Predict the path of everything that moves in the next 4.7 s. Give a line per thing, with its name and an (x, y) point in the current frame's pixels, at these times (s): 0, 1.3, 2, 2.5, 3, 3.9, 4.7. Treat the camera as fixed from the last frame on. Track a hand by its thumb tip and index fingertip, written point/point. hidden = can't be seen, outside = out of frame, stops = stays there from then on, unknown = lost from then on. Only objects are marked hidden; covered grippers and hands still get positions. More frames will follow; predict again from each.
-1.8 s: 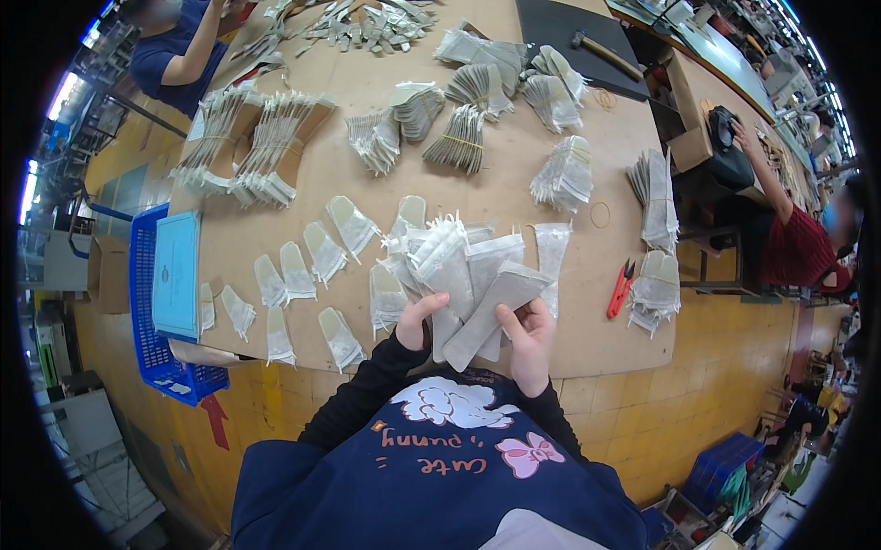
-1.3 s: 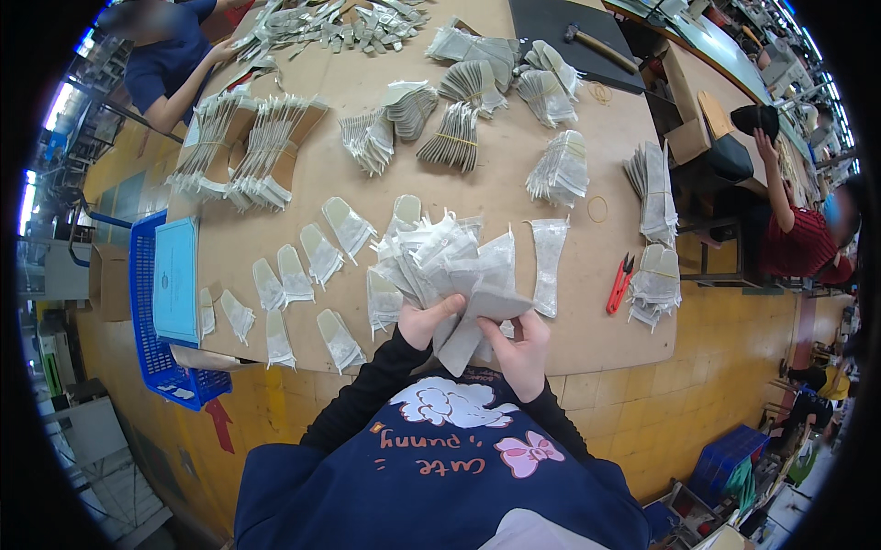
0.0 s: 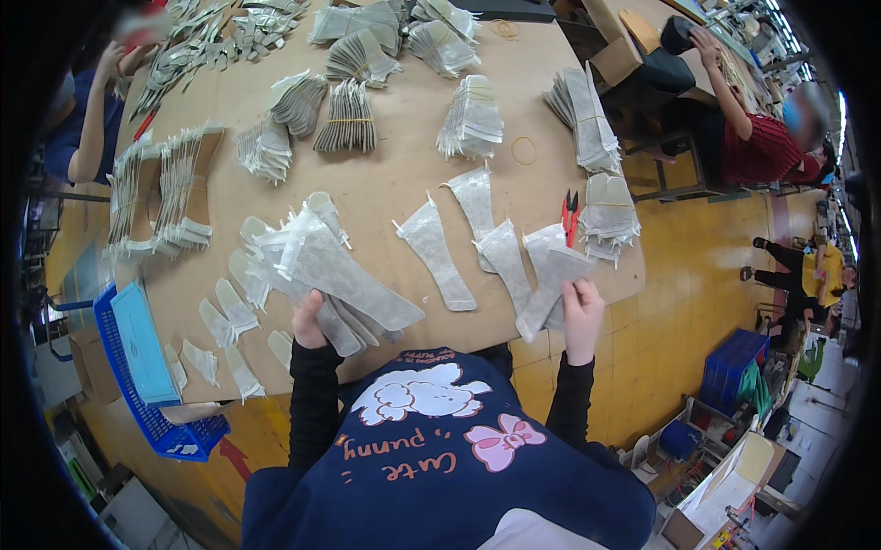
fanned stack of grey fabric pieces: (324, 275) (374, 282) (288, 294) (342, 273) (321, 274) (344, 283) (357, 283)
grey tapered fabric piece: (553, 289) (443, 261) (433, 299) stops
grey tapered fabric piece: hidden hidden (374, 305) (394, 328) stops
grey tapered fabric piece: hidden hidden hidden (469, 253) (476, 310) (489, 290) (487, 297)
left hand: (310, 295)/(323, 262) (357, 284)/(399, 262) (298, 314)/(292, 285) (334, 296)/(363, 267) (321, 291)/(321, 266) (348, 296)/(342, 264) (369, 302)/(357, 269)
right hand: (569, 280)/(565, 281) (472, 294)/(472, 267) (396, 333)/(389, 306) (475, 265)/(474, 258) (497, 313)/(495, 299) (487, 300)/(500, 265) (473, 310)/(488, 291)

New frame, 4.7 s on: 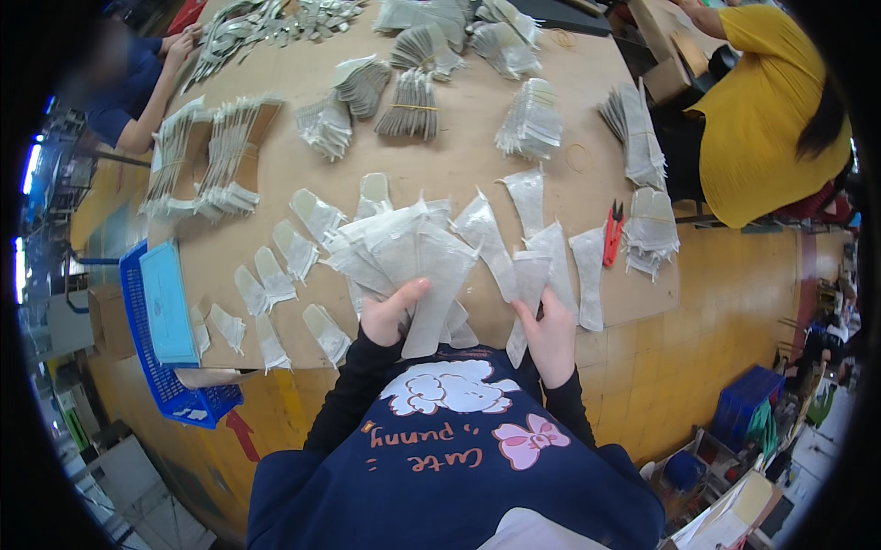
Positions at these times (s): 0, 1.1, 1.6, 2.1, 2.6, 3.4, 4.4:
fanned stack of grey fabric pieces: (406, 264) (363, 245) (310, 249) (399, 258) (415, 266) (391, 278) (402, 263)
grey tapered fabric piece: (529, 296) (632, 278) (608, 164) (580, 169) stops
grey tapered fabric piece: hidden hidden hidden hidden hidden (465, 260) (525, 272)
left hand: (416, 284)/(407, 251) (371, 259)/(385, 232) (301, 266)/(315, 232) (416, 288)/(401, 249) (422, 291)/(415, 254) (388, 298)/(401, 265) (425, 295)/(416, 263)
right hand: (514, 306)/(530, 290) (634, 298)/(643, 284) (607, 163)/(618, 137) (548, 258)/(544, 220) (497, 272)/(496, 264) (470, 278)/(473, 264) (549, 295)/(545, 273)

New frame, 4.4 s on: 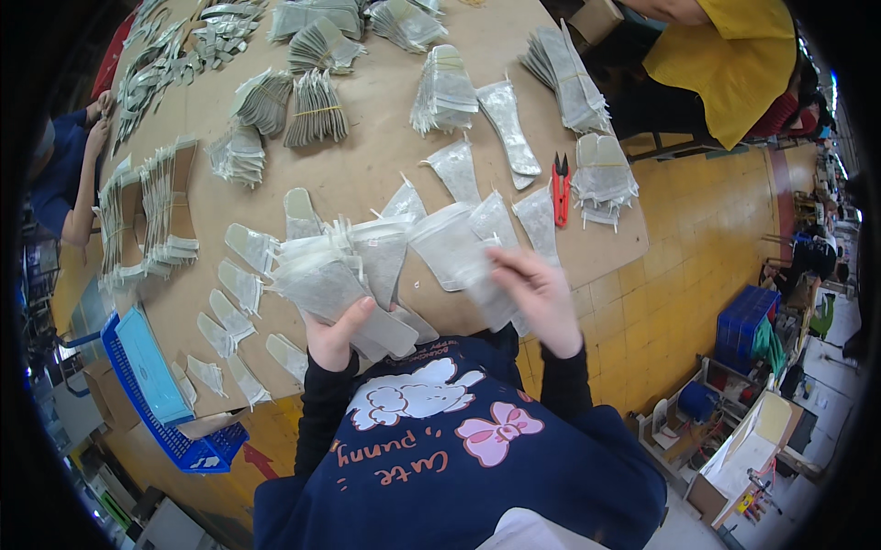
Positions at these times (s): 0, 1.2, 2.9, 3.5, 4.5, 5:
fanned stack of grey fabric pieces: (337, 278) (315, 278) (303, 284) (257, 299) (321, 286) (350, 278)
grey tapered fabric piece: (406, 209) (406, 209) (406, 209) (413, 238) (505, 124) (502, 130)
grey tapered fabric piece: (464, 258) (505, 215) (509, 130) (509, 130) hidden hidden
left hand: (366, 305)/(352, 273) (334, 296)/(327, 267) (311, 305)/(313, 280) (253, 312)/(256, 291) (319, 307)/(323, 284) (331, 304)/(361, 259)
right hand: (498, 275)/(489, 251) (532, 237)/(528, 214) (353, 327)/(357, 305) (437, 266)/(446, 238) (525, 141)/(533, 119) (428, 285)/(420, 269)

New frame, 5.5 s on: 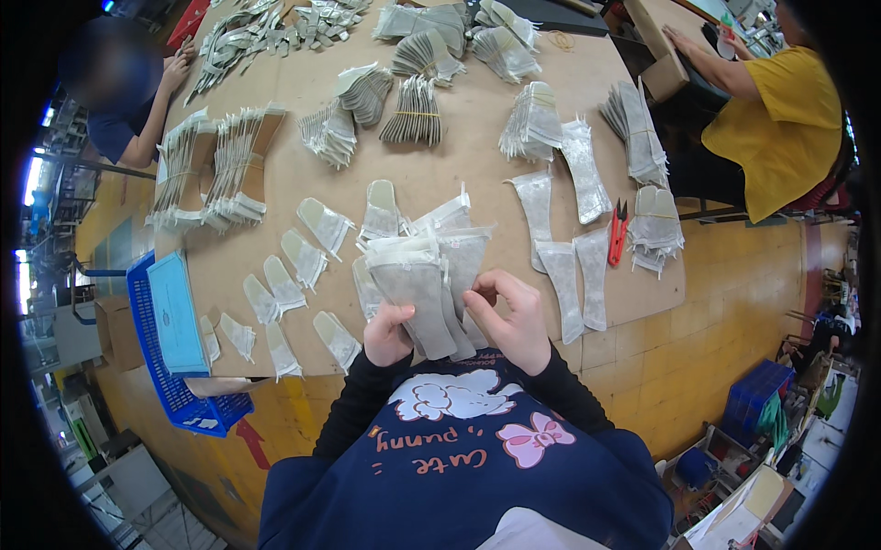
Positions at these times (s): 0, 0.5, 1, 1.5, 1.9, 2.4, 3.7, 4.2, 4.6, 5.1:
fanned stack of grey fabric pieces: (424, 282) (429, 284) (417, 277) (423, 303) (423, 286) (416, 288) (407, 277) (424, 280) (431, 280) (432, 271)
grey tapered fabric piece: hidden hidden hidden (489, 301) (593, 164) (586, 163) (575, 141) (582, 157) stops
grey tapered fabric piece: hidden hidden hidden hidden hidden hidden hidden hidden (555, 247) (457, 282)
left hand: (402, 310)/(423, 270) (404, 313)/(423, 272) (424, 318)/(428, 283) (445, 346)/(441, 296) (429, 308)/(439, 270) (422, 298)/(431, 267) (411, 290)/(417, 248) (426, 288)/(436, 254) (423, 273)/(453, 257) (447, 303)/(430, 258)
right hand: (470, 296)/(478, 294) (475, 298)/(487, 294) (439, 323)/(453, 304) (496, 294)/(491, 268) (601, 184)/(624, 147) (600, 158)/(608, 136) (565, 175)/(593, 134) (558, 202)/(570, 164) (547, 248)/(542, 235) (459, 307)/(453, 279)

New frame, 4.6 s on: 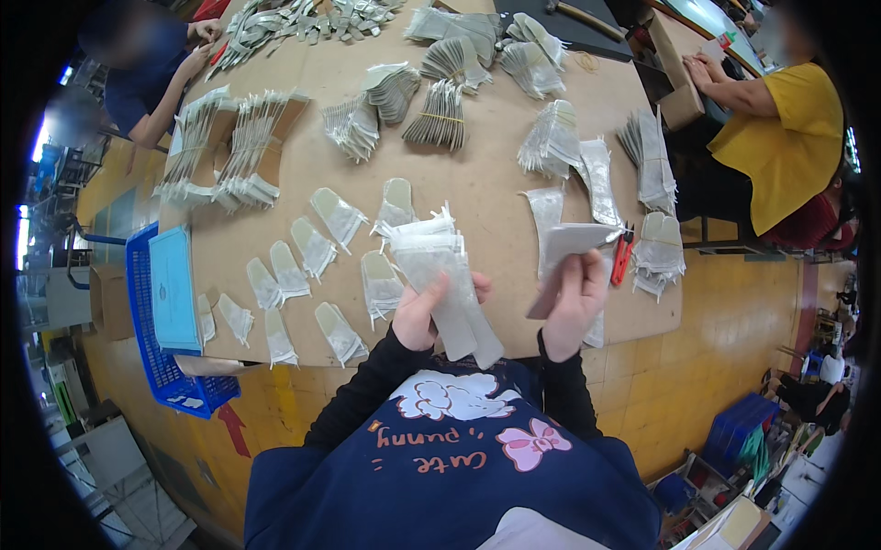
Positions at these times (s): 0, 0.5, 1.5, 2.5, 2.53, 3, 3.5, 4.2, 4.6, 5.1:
fanned stack of grey fabric pieces: (440, 282) (443, 272) (447, 296) (369, 242) (367, 243) (359, 251) (418, 274) (432, 292) (427, 282) (359, 261)
grey tapered fabric piece: (564, 261) (466, 286) (605, 181) stops
grey tapered fabric piece: hidden hidden hidden (628, 290) (624, 291) (494, 272) (469, 277) (441, 320) (546, 312) (644, 300)
left hand: (435, 274)/(464, 262) (455, 305)/(439, 260) (415, 292)/(462, 288) (362, 248)/(377, 234) (359, 246)/(374, 232) (351, 254)/(365, 239) (437, 296)/(432, 272) (437, 292)/(472, 277) (398, 280)/(436, 264) (368, 280)/(369, 243)
right hand: (557, 261)/(554, 248) (467, 310)/(463, 283) (543, 262)/(542, 233) (640, 294)/(637, 282) (636, 294)/(633, 283) (500, 290)/(515, 245) (488, 294)/(486, 277) (458, 330)/(452, 316) (445, 321)/(456, 316) (661, 294)/(652, 280)

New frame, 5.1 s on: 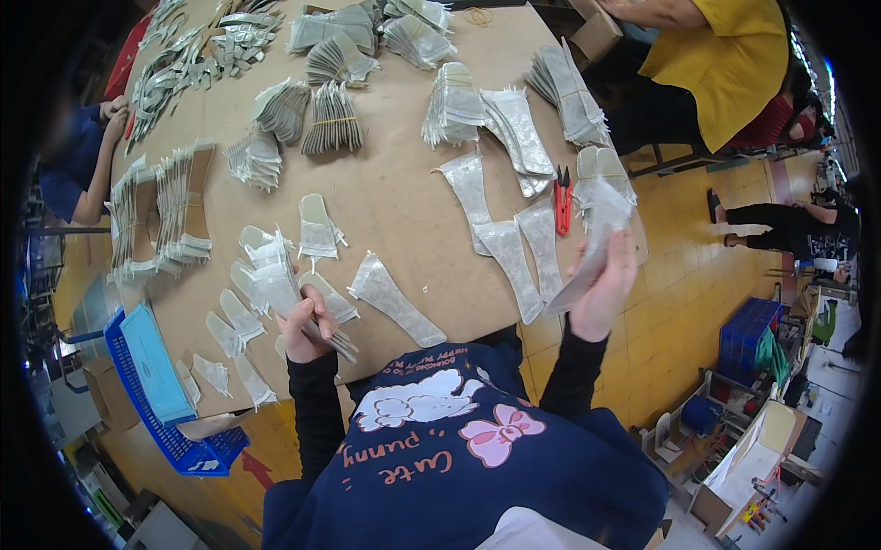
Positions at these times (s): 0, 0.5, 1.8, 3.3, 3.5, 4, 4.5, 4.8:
fanned stack of grey fabric pieces: (292, 289) (299, 284) (316, 284) (367, 278) (368, 274) (373, 269) (328, 286) (325, 291)
grey tapered fabric piece: (595, 245) (565, 249) (543, 244) (516, 128) stops
left hand: (304, 304)/(298, 268) (304, 311)/(312, 262) (325, 322)/(335, 269) (360, 291)/(366, 269) (353, 290)/(361, 270) (347, 284)/(358, 264) (290, 304)/(308, 278) (295, 310)/(310, 301)
right hand: (610, 234)/(597, 221) (559, 243)/(571, 217) (540, 270)/(565, 237) (395, 305)/(397, 283) (396, 301)/(395, 270) (405, 295)/(401, 267) (365, 323)/(361, 301) (359, 329)/(356, 305)

